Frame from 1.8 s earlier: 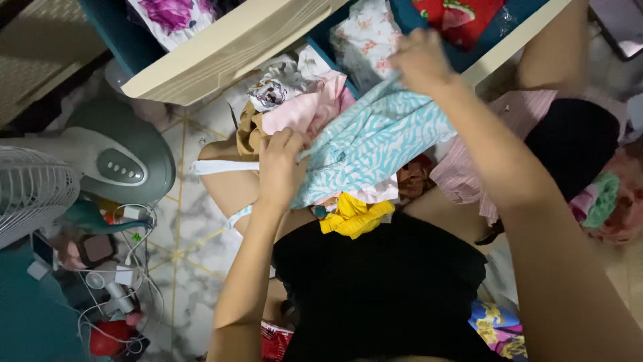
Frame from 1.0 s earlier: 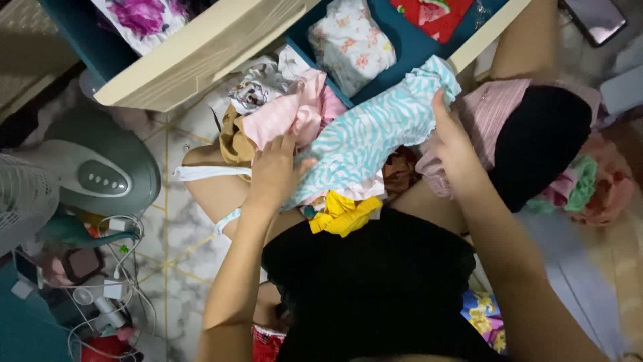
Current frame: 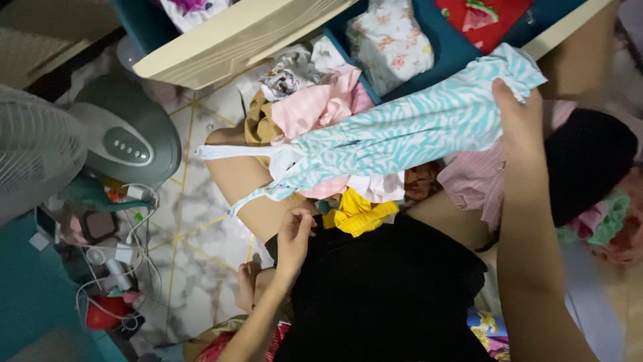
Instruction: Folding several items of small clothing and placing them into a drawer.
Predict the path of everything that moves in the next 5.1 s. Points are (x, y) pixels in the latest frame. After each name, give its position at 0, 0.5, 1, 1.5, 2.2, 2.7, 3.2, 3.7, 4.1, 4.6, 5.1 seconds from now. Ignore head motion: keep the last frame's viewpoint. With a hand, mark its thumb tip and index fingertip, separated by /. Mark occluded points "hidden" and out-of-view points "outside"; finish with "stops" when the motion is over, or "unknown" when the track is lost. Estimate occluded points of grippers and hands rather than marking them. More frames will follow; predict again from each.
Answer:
turquoise zebra-print romper: (402, 131) (394, 132) (388, 142) (406, 134) (415, 135) (396, 137) (368, 144) (382, 144) (378, 143) (385, 141) (336, 134)
left hand: (307, 213)/(309, 213) (224, 167)/(248, 158) (173, 151)/(178, 150) (365, 169)/(382, 154) (333, 155)/(310, 123) (287, 162)/(287, 162) (298, 159)/(278, 133) (345, 194)/(345, 146) (334, 191)/(324, 144) (316, 181)/(323, 151) (314, 156)/(311, 133)
right hand: (495, 82)/(500, 64) (493, 88)/(495, 70) (491, 93)/(493, 77) (483, 94)/(483, 78) (486, 95)/(489, 80) (485, 96)/(489, 79) (425, 121)/(429, 104) (429, 124)/(433, 103) (431, 118)/(432, 101) (442, 116)/(445, 99) (320, 193)/(320, 147)

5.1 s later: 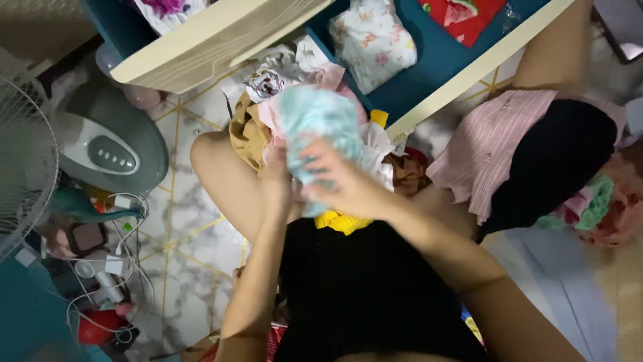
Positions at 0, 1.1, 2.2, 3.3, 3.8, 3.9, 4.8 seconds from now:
turquoise zebra-print romper: (320, 131) (318, 149) outside outside stops
white CUTE 12 top: (378, 156) (378, 156) (378, 156) (378, 156) (359, 166) (358, 166) (377, 112)
pink gingham top: (273, 116) (273, 116) (273, 116) (306, 130) (296, 138) (304, 142) (276, 132)
left hand: (300, 154)/(295, 131) (310, 157)/(291, 135) (344, 146)/(331, 117) (301, 117)/(292, 99) (237, 99)/(235, 93) (270, 119)/(261, 96) (317, 118)/(325, 94)
right hand: (308, 191)/(304, 145) (375, 149)/(400, 112) outside (362, 63)/(374, 29) (365, 164)/(354, 140) (370, 163)/(363, 150) (413, 118)/(423, 103)

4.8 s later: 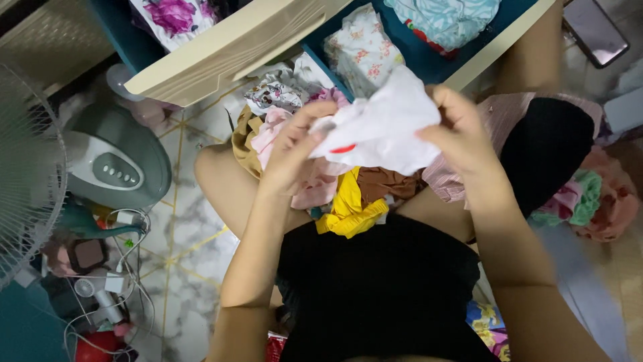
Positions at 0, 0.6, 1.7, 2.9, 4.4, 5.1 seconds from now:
white CUTE 12 top: (382, 129) (360, 144) (454, 160) (585, 99) (556, 156) (535, 151)
pink gingham top: (286, 151) (286, 151) (286, 151) (286, 151) (286, 151) (304, 162)
left hand: (330, 137)/(336, 115) (342, 133)/(336, 116) (387, 164)/(367, 156) (511, 153)/(521, 144) (475, 148)/(514, 95) (298, 170)/(292, 153)
right hand: (416, 133)/(425, 119) (367, 142)/(367, 130) (466, 119)/(470, 123) (520, 146)/(560, 94) (591, 156)/(621, 137) (327, 184)/(328, 145)

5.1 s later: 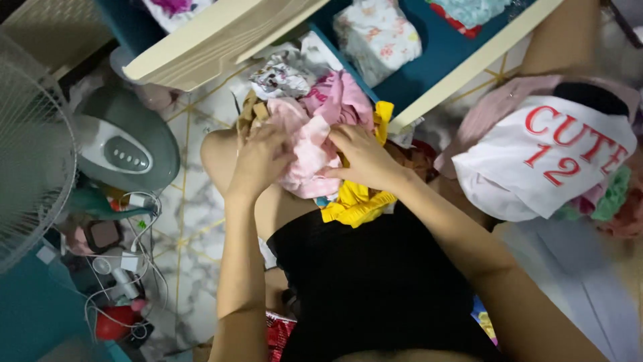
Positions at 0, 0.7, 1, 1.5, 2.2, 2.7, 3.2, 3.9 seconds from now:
pink gingham top: (306, 151) (317, 68) (412, 105) (314, 103) (319, 158) (334, 110) (376, 203) (333, 160)
left hand: (296, 161)/(290, 144) (188, 88)/(157, 74) (237, 103)/(216, 90) (200, 101)/(194, 96) (306, 173)/(296, 142) (214, 142)/(208, 125) (230, 176)/(236, 158) (271, 137)/(267, 116)
right hand: (326, 176)/(328, 135) (478, 79)/(471, 86) (544, 73)/(515, 59) (425, 132)/(423, 93) (355, 141)/(358, 117) (472, 29)/(468, 38) outside (427, 54)/(417, 40)

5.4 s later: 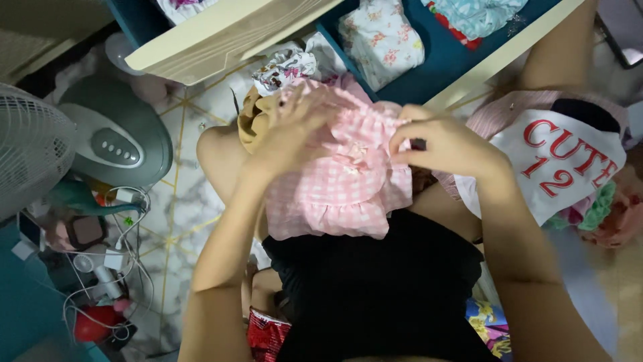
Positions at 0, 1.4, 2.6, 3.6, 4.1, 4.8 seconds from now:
pink gingham top: (340, 169) (383, 203) stops
pink Barbie-print garment: (347, 84) (347, 84) (353, 161) (444, 98) (393, 66) (354, 137)
left hand: (328, 145)/(333, 111) (305, 109)/(307, 99) (295, 202)/(308, 189) (354, 105)/(330, 84) (308, 71)/(313, 61) (287, 151)/(282, 142)
right hand: (397, 162)/(397, 149) (379, 175)/(378, 153) (409, 182)/(401, 172) (542, 34)/(529, 26) (498, 117)/(486, 118) (329, 248)/(318, 231)

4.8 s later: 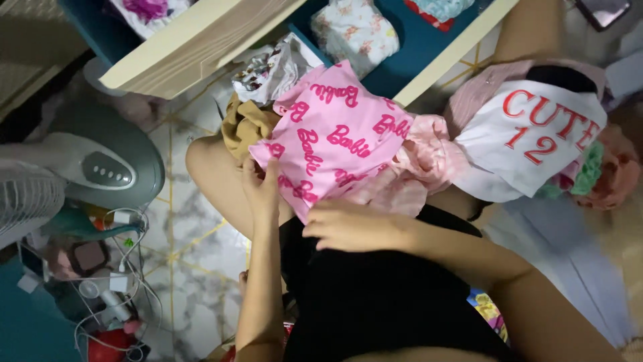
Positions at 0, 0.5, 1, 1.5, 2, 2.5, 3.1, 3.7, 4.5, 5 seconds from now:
pink Barbie-print garment: (332, 139) (414, 126) (377, 128) (356, 131) (311, 107) stops
pink Barbie-print garment: (567, 177) (592, 165) (605, 144) (588, 42) (327, 157) (333, 158) (333, 157) (342, 144) (347, 171) (470, 178)
left hand: (271, 159)/(265, 151) (390, 155)/(387, 137) (326, 124)/(310, 86) (309, 161)/(305, 148) (288, 178)/(270, 154) (272, 152)/(277, 138) (271, 180)/(273, 170) (266, 134)/(266, 126) (324, 239)/(329, 224) (348, 292)/(341, 281)
right hand: (321, 251)/(309, 236) (633, 118)/(641, 114) (640, 149)/(637, 142) (579, 50)/(595, 25) (375, 139)/(364, 130) (384, 128)/(375, 125) (405, 172)/(399, 154) (413, 117)/(415, 109) (425, 166)/(415, 157) (518, 163)/(515, 139)

